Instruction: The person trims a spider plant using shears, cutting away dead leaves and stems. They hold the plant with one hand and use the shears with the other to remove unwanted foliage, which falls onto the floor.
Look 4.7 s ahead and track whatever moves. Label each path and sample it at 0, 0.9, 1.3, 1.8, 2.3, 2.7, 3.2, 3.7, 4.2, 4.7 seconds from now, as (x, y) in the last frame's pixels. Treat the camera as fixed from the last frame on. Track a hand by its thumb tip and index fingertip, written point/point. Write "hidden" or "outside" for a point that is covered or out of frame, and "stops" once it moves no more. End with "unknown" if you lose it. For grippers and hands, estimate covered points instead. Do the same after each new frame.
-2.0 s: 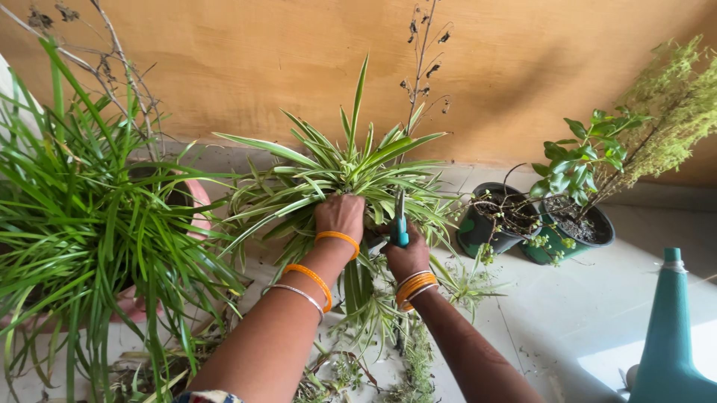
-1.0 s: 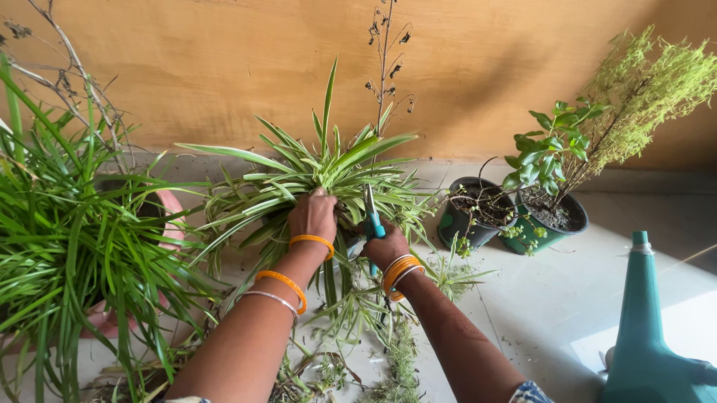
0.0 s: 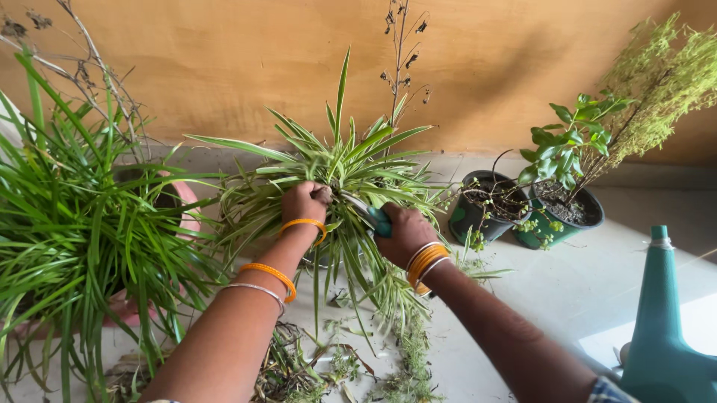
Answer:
teal-handled pruning shears: (376, 218) (363, 219) (360, 219) (366, 211) (364, 222) (360, 217) (363, 223) stops
left hand: (328, 188)/(324, 193) (328, 190)/(327, 193) (332, 190)/(325, 193) (326, 193)/(327, 194) (331, 192)/(327, 196) (332, 192)/(327, 197) (341, 198)/(340, 193) (353, 209)/(341, 200) (353, 194)/(347, 197) (253, 290)/(255, 288)
right hand: (380, 233)/(384, 223) (373, 229)/(383, 214) (374, 224)/(380, 219) (378, 220)/(379, 203) (377, 227)/(380, 218) (377, 233)/(379, 221) (378, 235)/(384, 223) (379, 230)/(382, 231) stops

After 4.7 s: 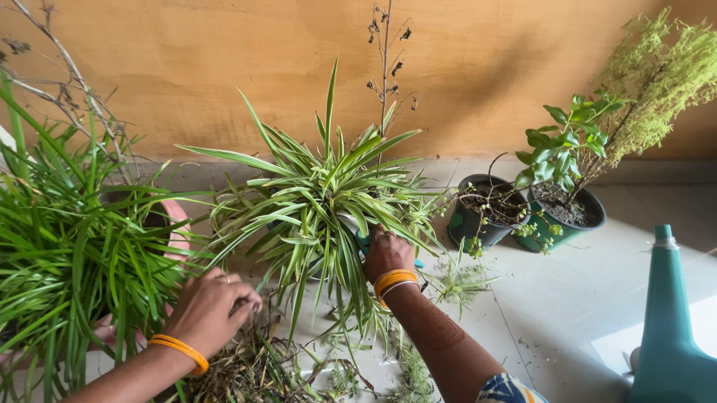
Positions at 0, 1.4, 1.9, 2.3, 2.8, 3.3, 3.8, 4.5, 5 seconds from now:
teal-handled pruning shears: (363, 238) (368, 250) (365, 242) (363, 248) (363, 243) (365, 249) (360, 255) (359, 243) (423, 225)
left hand: (250, 310)/(252, 308) (352, 176)/(354, 157) (343, 195)/(337, 141) (338, 217)/(363, 192) (338, 203)/(336, 201) (336, 205)/(349, 196) (373, 195)/(371, 195) (359, 189)/(363, 180) (358, 201)/(374, 174)
right hand: (378, 246)/(380, 240) (379, 244)/(381, 240) (377, 247)/(377, 241) (378, 243)/(378, 243) (377, 249)/(384, 230) (375, 245)/(374, 245) (372, 255)/(374, 257) (373, 250)/(376, 244) (433, 237)/(441, 240)

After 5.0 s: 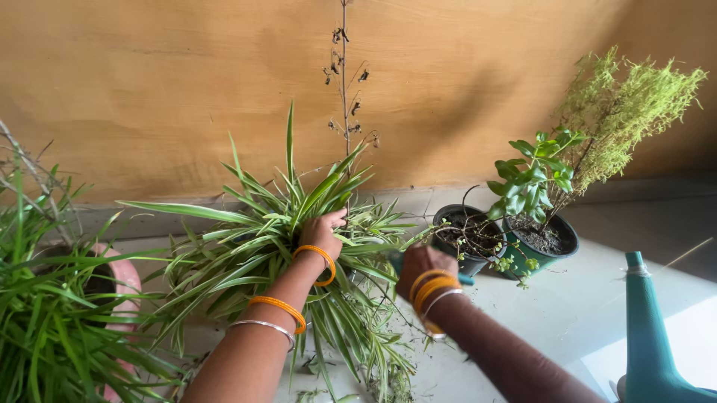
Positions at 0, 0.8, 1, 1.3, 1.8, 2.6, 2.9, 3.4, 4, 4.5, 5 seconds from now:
teal-handled pruning shears: (398, 262) (368, 242) (416, 236) (406, 231) (352, 243) (354, 241) (355, 240) (361, 237) (364, 242) (381, 247) (403, 268)
tall dry stalk with withered leaves: (344, 101) (344, 101) (344, 101) (344, 101) (344, 101) (337, 121) (340, 124) (337, 124) (329, 117) (344, 112) (375, 290)
left hand: (331, 239)/(346, 210) (327, 247)/(348, 205) (325, 250)/(346, 206) (325, 248)/(347, 205) (330, 252)/(346, 207) (340, 233)/(345, 209) (342, 238)/(347, 209) (340, 239)/(348, 210) (343, 224)/(347, 208) (352, 211)/(345, 215) (359, 223)/(357, 220)
right hand: (409, 275)/(417, 277) (373, 255)/(385, 246) (374, 246)/(382, 239) (369, 241)/(374, 235) (370, 244)/(375, 239) (369, 246)/(374, 244) (371, 247)/(376, 244) (379, 248)/(380, 243) (380, 251)/(381, 243) (393, 256)/(397, 248) (413, 282)/(419, 272)

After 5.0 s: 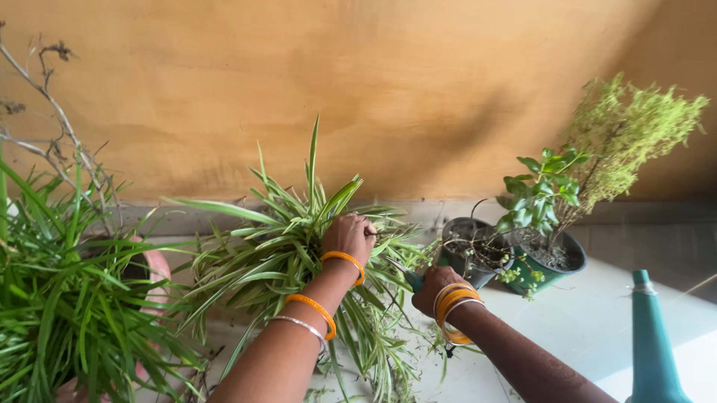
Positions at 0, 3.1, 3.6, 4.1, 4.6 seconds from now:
teal-handled pruning shears: (414, 280) (344, 265) (344, 268) (350, 267) (345, 270)
right hand: (424, 294)/(430, 285) (340, 278)/(342, 269) (344, 286)/(343, 271) (336, 284)/(343, 271) (332, 286)/(348, 265)

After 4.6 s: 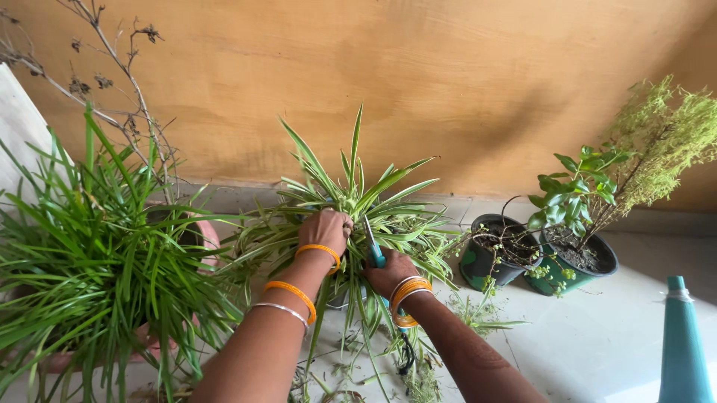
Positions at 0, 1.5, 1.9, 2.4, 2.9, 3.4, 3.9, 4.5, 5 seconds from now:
left hand: (342, 232)/(350, 227) (328, 221)/(324, 223) (301, 266)/(301, 271) (357, 227)/(361, 226) (344, 225)/(345, 229) (345, 228)/(343, 225) (347, 228)/(348, 227) (361, 240)/(353, 231) (342, 221)/(338, 226)

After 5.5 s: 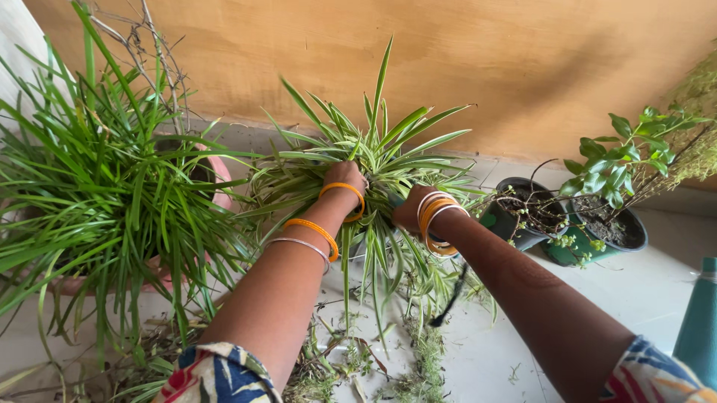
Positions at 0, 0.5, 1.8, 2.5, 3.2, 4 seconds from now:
teal-handled pruning shears: (398, 201) (394, 202) (400, 213) (400, 215) (437, 230) (485, 290)
tall dry stalk with withered leaves: hidden hidden hidden hidden (374, 133) (343, 89)
left hand: (362, 180)/(355, 182) (369, 179)/(356, 181) (334, 279)/(318, 280) (253, 315)/(252, 294) (346, 178)/(331, 181) (294, 41)/(303, 58)
right hand: (399, 217)/(413, 221) (405, 214)/(414, 207) (404, 230)/(416, 223) (402, 236)/(414, 229) (433, 244)/(439, 242) (466, 290)/(444, 284)

